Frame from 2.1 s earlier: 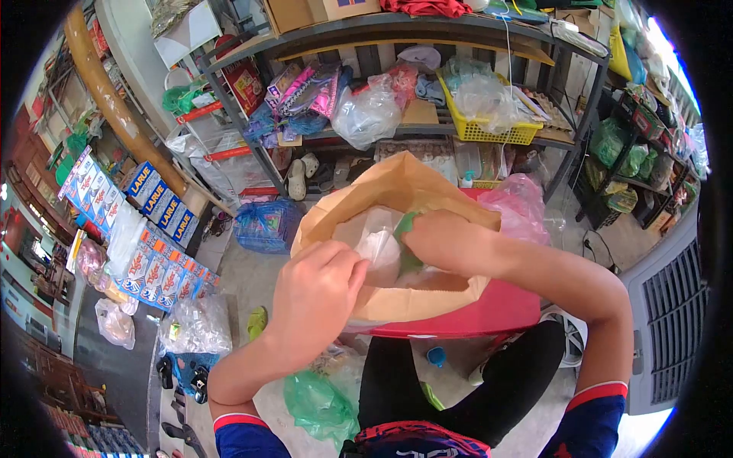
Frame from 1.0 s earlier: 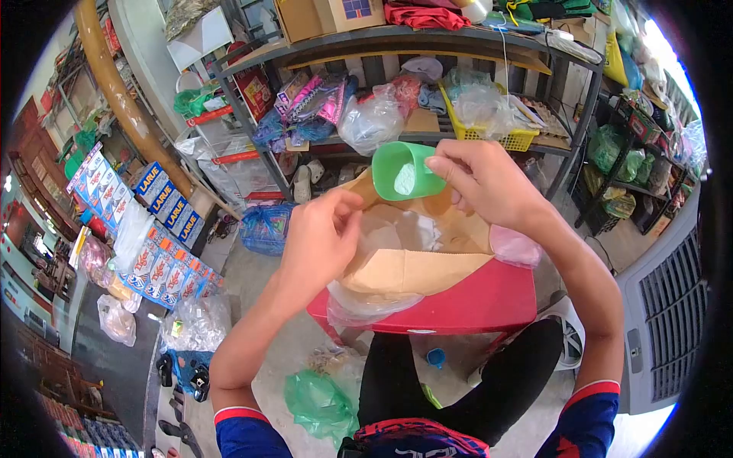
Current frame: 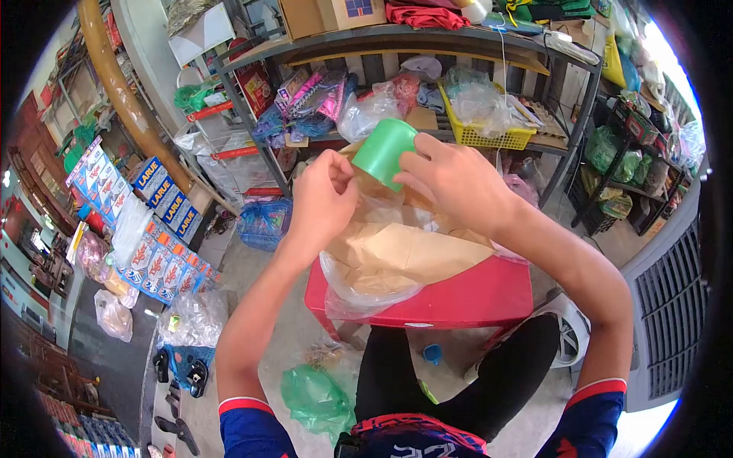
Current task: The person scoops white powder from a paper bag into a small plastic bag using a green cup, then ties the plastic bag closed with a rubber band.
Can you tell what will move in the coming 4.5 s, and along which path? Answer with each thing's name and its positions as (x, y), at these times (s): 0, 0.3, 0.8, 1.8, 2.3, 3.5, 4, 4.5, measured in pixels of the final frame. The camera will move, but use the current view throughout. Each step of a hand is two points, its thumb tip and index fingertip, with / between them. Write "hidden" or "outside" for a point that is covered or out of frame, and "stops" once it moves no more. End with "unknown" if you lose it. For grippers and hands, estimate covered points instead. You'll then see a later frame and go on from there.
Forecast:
green plastic cup: (386, 152) (384, 149) (425, 151) (407, 222) stops
small clear plastic bag of white powder: (379, 208) (379, 205) (378, 205) (372, 199) (470, 144) (450, 266) (410, 169) (399, 179)
left hand: (352, 182)/(348, 178) (354, 180)/(345, 179) (352, 179)/(338, 182) (354, 155)/(342, 155) (510, 130)/(469, 98) (426, 224)/(444, 200) (412, 103)/(409, 129) (399, 108)/(403, 134)
right hand: (406, 186)/(414, 169) (409, 189)/(414, 171) (441, 174)/(456, 165) (365, 168)/(365, 164) (452, 41)/(455, 47) (477, 350)/(449, 356) (463, 353)/(438, 361) (533, 288)/(524, 266)

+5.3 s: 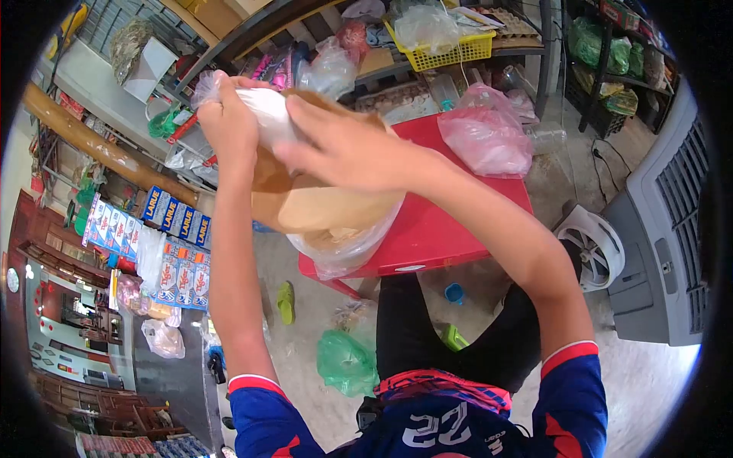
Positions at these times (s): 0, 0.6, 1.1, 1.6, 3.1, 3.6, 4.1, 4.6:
small clear plastic bag of white powder: (266, 118) (280, 128) (339, 111) (452, 301) (523, 277) (515, 266) (514, 261) (505, 263)
red plastic table: (421, 218) (421, 218) (421, 218) (421, 218) (426, 232) (441, 201) (438, 203) (432, 202)
left hand: (222, 72)/(259, 89) (231, 70)/(271, 71) outside (477, 305)/(441, 103) (301, 256)/(306, 254) (305, 251)/(307, 249) (306, 246)/(308, 244) (302, 237)/(304, 240)
right hand: (284, 155)/(290, 104) (313, 135)/(314, 106) (267, 100)/(273, 69) (488, 218)/(475, 192) (534, 242)/(527, 244) (534, 234)/(528, 244) (533, 229)/(527, 232) (526, 232)/(527, 216)

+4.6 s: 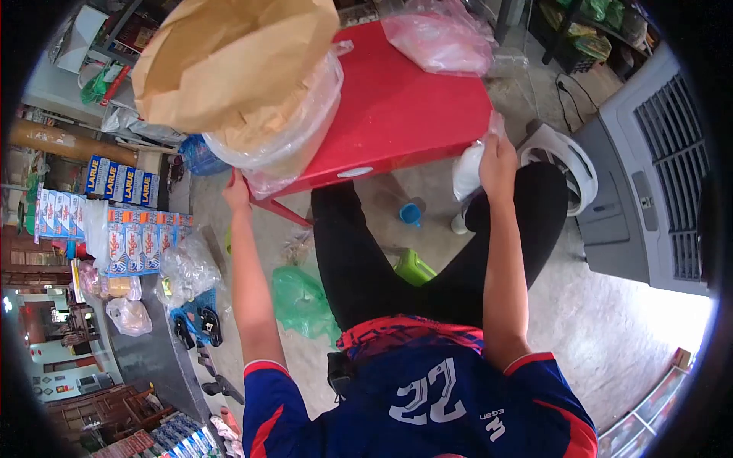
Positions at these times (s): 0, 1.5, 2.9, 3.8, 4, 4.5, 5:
small clear plastic bag of white powder: (468, 169) (482, 162) (548, 172) (547, 175) (540, 161) (535, 157) (529, 146)
red plastic table: (378, 109) (419, 123) stops
left hand: (236, 164)/(239, 169) (338, 176)/(344, 179) (376, 169)/(379, 173) (378, 170)/(381, 173) stops
right hand: (491, 134)/(491, 118) (512, 138)/(489, 132) (589, 144)/(580, 163) (591, 146)/(577, 157) (582, 132)/(569, 148) (577, 126)/(564, 145) (564, 117)/(555, 136)

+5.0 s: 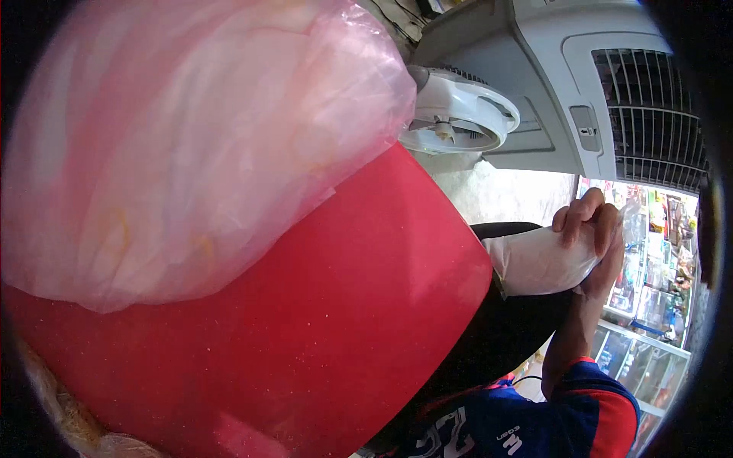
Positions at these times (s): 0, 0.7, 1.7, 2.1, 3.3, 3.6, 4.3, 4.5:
small clear plastic bag of white powder: (541, 260) (539, 261) (539, 262) (544, 266) (564, 365) (563, 374) (566, 378) (567, 388)
left hand: (219, 276)/(221, 270) (221, 273)/(222, 268) (222, 269)/(223, 264) (218, 273)/(219, 267) (358, 428)/(346, 420) (362, 426)/(352, 418) (366, 427)/(359, 420) (370, 428)/(364, 421)
right hand: (619, 214)/(598, 253) (623, 216)/(599, 260) (621, 219)/(596, 262) (637, 226)/(611, 270) (650, 288)/(607, 312) (648, 297)/(603, 324) (645, 306)/(600, 330) (644, 318)/(597, 343)

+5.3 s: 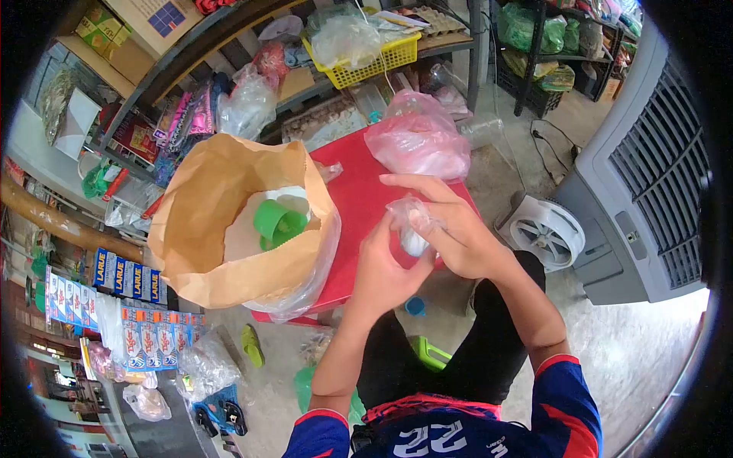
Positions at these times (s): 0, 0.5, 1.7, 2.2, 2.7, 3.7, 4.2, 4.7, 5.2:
small clear plastic bag of white powder: (412, 235) (409, 246) (425, 192) (437, 209) (420, 220) (411, 268) stops
left hand: (435, 255)/(416, 209) (434, 253)/(423, 221) (402, 124)/(441, 121) (429, 144)/(462, 148) (380, 173)/(420, 186) (407, 254)/(418, 257) stops
right hand: (413, 220)/(396, 225) (403, 228)/(376, 212) (458, 195)/(429, 191) (456, 190)/(407, 215) (475, 173)/(460, 171) (407, 164)/(414, 158) (417, 170)/(414, 168) (419, 168)/(410, 159) (413, 156)/(414, 153)

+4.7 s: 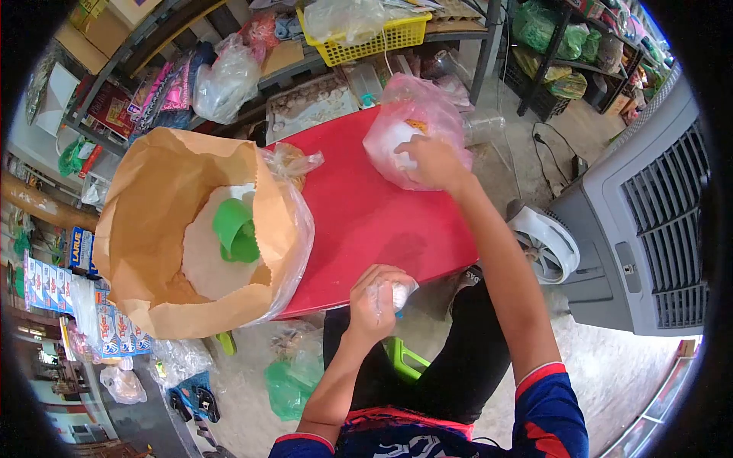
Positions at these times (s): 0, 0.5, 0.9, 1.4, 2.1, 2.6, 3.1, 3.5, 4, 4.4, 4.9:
small clear plastic bag of white powder: (397, 294) (396, 296) (395, 295) (401, 299) (395, 315) (390, 356) (370, 320) (401, 295) (403, 294) (389, 260) (384, 258)
thin yellow rubber band: hidden hidden (414, 127) (405, 177) (387, 258) (396, 279) (373, 280) (403, 239) (434, 212) (376, 244) (375, 243)
left hand: (392, 278)/(405, 281) (391, 279)/(404, 281) (386, 279)/(403, 282) (362, 264)/(399, 258) (344, 282)/(387, 265) (339, 305)/(403, 317) (327, 268)/(359, 305) (373, 258)/(400, 249) (355, 240)/(396, 227) (367, 234)/(371, 202) (354, 235)/(355, 206)
right hand: (413, 168)/(403, 156) (408, 153)/(409, 150) (420, 137)/(420, 128) (401, 239)/(400, 225) (388, 253)/(392, 244) (393, 270)/(388, 267) (406, 286)/(417, 297) (407, 238)/(384, 217) (429, 232)/(416, 193) (373, 276)/(371, 244) (376, 268)/(373, 250)

